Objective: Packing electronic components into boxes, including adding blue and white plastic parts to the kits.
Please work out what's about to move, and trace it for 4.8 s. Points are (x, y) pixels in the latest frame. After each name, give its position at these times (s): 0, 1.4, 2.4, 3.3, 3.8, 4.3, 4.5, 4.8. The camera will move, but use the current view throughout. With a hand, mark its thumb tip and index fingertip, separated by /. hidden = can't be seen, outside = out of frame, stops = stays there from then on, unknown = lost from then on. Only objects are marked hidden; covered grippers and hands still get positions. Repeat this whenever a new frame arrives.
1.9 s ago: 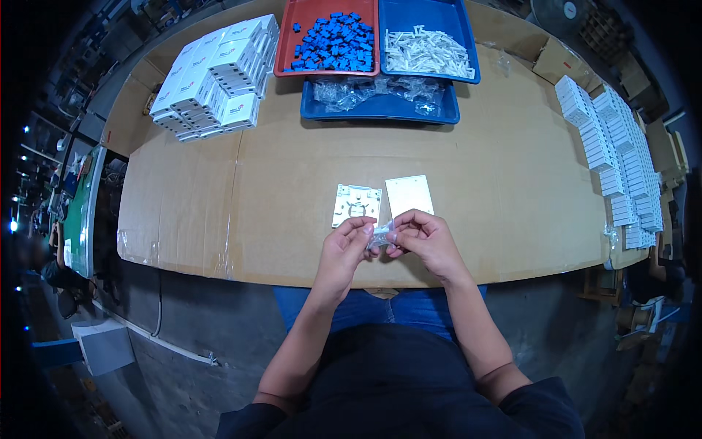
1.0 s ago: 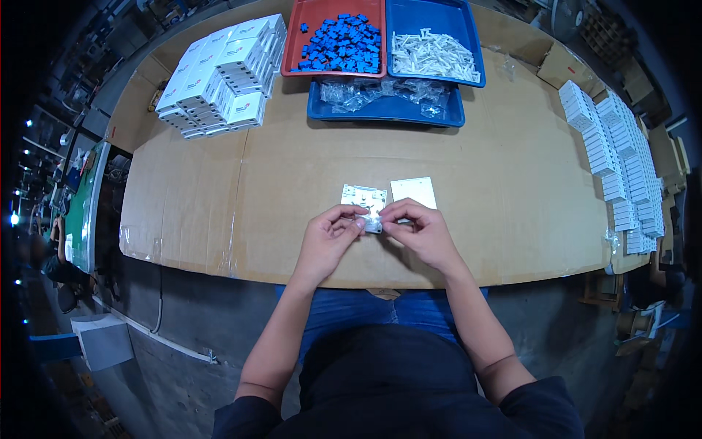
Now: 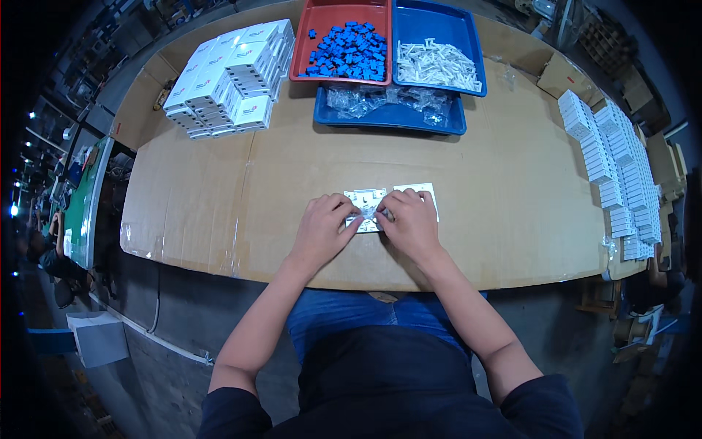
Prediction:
white square plastic box base: (366, 210) (377, 211) hidden (377, 210) (378, 220) stops
small blue plastic connector: hidden hidden (360, 26) (518, 111) (523, 150) (483, 155) (475, 164) (454, 172)
left hand: (358, 223)/(356, 213) (373, 243)/(360, 196) unknown
right hand: (380, 216)/(385, 213) (411, 171)/(408, 168) (358, 30)/(360, 23) (516, 123)/(521, 92) (524, 168)/(527, 137) (501, 163)/(486, 145) (491, 175)/(471, 148) (466, 186)/(455, 152)

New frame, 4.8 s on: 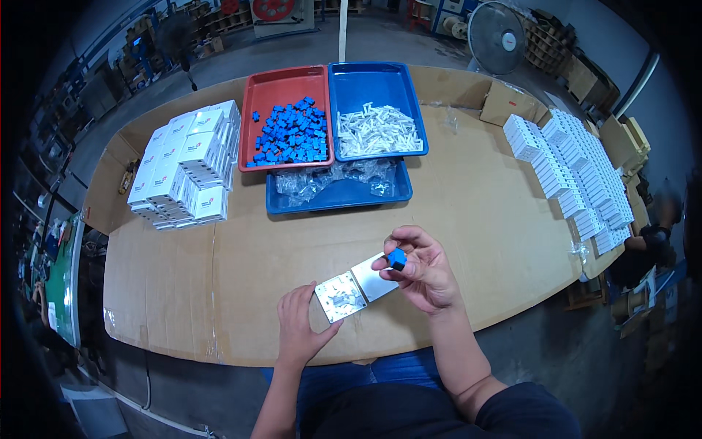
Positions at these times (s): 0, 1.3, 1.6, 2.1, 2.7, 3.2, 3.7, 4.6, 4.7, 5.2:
small clear plastic bag of parts: (340, 300) (340, 300) (340, 300) (340, 300) (340, 300) (333, 299) (322, 316) (357, 329) (358, 331) (359, 336)
white square plastic box base: (340, 297) (335, 299) (332, 298) (331, 300) (334, 293) (335, 298) (326, 317) (359, 331) (360, 333) (362, 337)
white square lid with logo: (373, 279) (373, 279) (373, 279) (373, 279) (376, 277) (390, 284) (391, 277) (369, 309) (363, 313) (359, 322)
small blue plastic connector: (396, 259) (329, 286) (324, 286) (322, 287) (340, 275) (340, 280) (347, 317) (378, 338) (379, 339) (381, 343)
left hand: (339, 321)/(315, 287) (339, 321)/(313, 282) (340, 320)/(313, 281) (338, 320)/(313, 282) (338, 320)/(312, 283) (338, 317)/(311, 281) (290, 312)/(314, 295) (330, 316)/(369, 309) (331, 317)/(367, 308) (337, 315)/(368, 308)
right hand: (409, 269)/(396, 238) (337, 291)/(331, 276) (332, 294)/(326, 282) (331, 296)/(326, 285) (388, 293)/(376, 271) (403, 279)/(400, 275) (388, 295)/(390, 264) (373, 304)/(352, 293) (368, 313)/(348, 298) (361, 325)/(346, 312)

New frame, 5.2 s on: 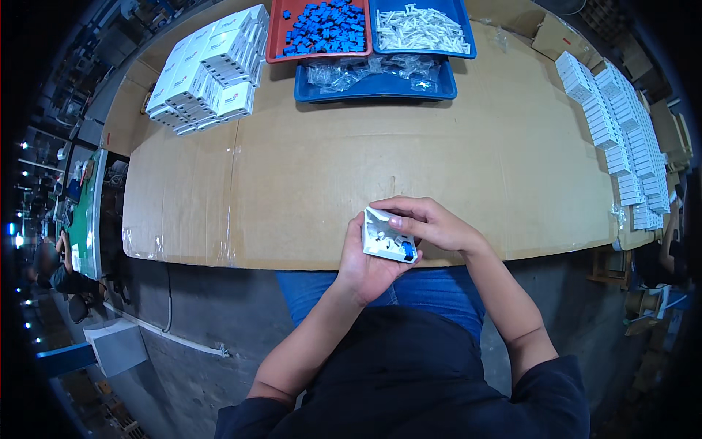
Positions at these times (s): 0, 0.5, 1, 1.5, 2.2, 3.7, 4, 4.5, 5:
white square plastic box base: (388, 240) (388, 237) (390, 239) (388, 247) (380, 252) (405, 241) (376, 211) (391, 230) (394, 249)
white square lid with logo: (387, 218) (388, 216) (388, 220) (390, 229) (395, 250) (411, 251) (382, 216) (391, 238) (395, 258)
left hand: (363, 212)/(399, 207) (368, 208)/(398, 207) (372, 209)/(399, 208) (362, 210)/(399, 207) (359, 216)/(398, 212) (401, 258)/(403, 224) (356, 220)/(365, 200) (389, 249)/(381, 209) (385, 269)/(380, 234)
right hand: (389, 224)/(373, 209) (382, 214)/(370, 210) (377, 214)/(372, 220) (391, 239)/(376, 211) (394, 287)/(378, 230) (433, 239)/(422, 215) (402, 232)/(400, 201) (396, 245)/(402, 218) (401, 263)/(398, 232)

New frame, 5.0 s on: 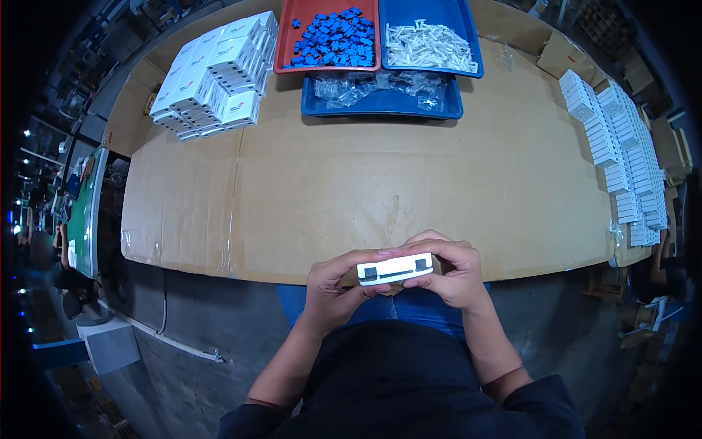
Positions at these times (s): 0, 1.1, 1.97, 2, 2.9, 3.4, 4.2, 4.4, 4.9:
white square plastic box base: (396, 270) (383, 274) (380, 264) (381, 267) (397, 264) (402, 261) (444, 225) (494, 216) (612, 170)
white square lid with logo: (397, 279) (383, 281) hidden hidden hidden hidden hidden hidden hidden
left hand: (386, 289)/(382, 255) (383, 284)/(384, 260) (381, 285)/(375, 259) (375, 282)/(374, 253) (380, 273)/(381, 251) (399, 278)/(392, 251) (393, 265)/(397, 246) (401, 258)/(407, 240) (445, 252)/(456, 238)
right hand: (403, 283)/(401, 254) (399, 282)/(393, 253) (398, 278)/(398, 256) (401, 278)/(398, 257) (404, 274)/(407, 253) (403, 286)/(445, 220) (457, 214)/(443, 190) (512, 208)/(493, 191) (610, 167)/(626, 177)

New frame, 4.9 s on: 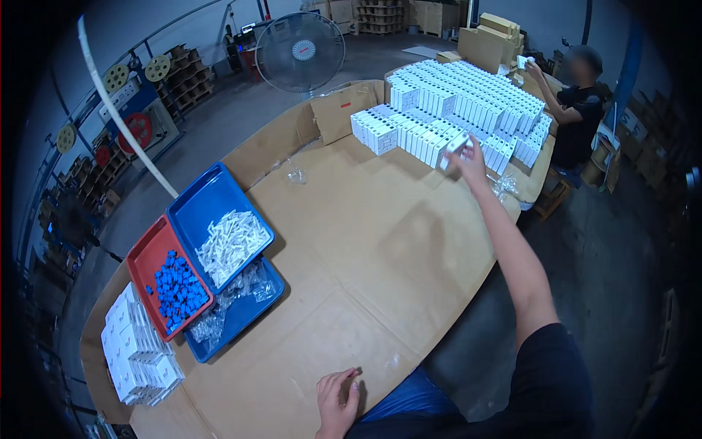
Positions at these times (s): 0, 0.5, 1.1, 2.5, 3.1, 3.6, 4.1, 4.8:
white square plastic box base: (454, 151) (462, 107) (463, 106) hidden hidden hidden hidden hidden
white square plastic box with logo: hidden hidden hidden hidden hidden hidden (113, 304) (93, 299)
left hand: (357, 384)/(355, 371) (359, 385)/(354, 377) (361, 387)/(355, 380) (339, 405)/(334, 399) (258, 435)/(252, 432) (253, 437)/(239, 437) (256, 438)/(246, 437) (254, 438)/(240, 437)
right hand: (448, 154)/(472, 137) (450, 111)/(475, 103) (448, 108)/(460, 107) (365, 397)/(360, 395) (266, 383)/(262, 375) (103, 305)/(102, 300) (113, 311)/(116, 297) (93, 297)/(92, 288)

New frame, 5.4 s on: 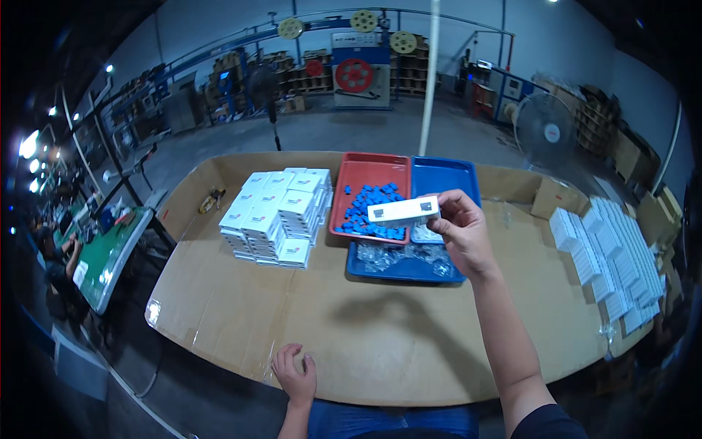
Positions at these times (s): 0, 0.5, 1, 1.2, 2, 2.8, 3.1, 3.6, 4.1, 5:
white square plastic box with logo: (404, 211) (434, 309) (413, 342) (409, 346) (418, 349) (420, 352) (416, 353) (400, 351) (398, 348) (403, 354)
left hand: (307, 359)/(300, 350) (317, 352)/(311, 342) (418, 339)/(410, 317) (400, 330)/(414, 334) (413, 342)/(424, 344) (415, 346)/(426, 348) (410, 347)/(421, 348) (399, 345)/(393, 328) (399, 347)/(389, 323) (403, 357)/(394, 330)
right hand: (429, 224)/(435, 202) (452, 319)/(442, 310) (429, 353)/(421, 346) (426, 361)/(438, 337) (421, 366)/(422, 331) (427, 371)/(425, 337) (426, 369)/(421, 337) (417, 355)/(415, 333) (402, 363)/(404, 339) (409, 368)/(409, 345)

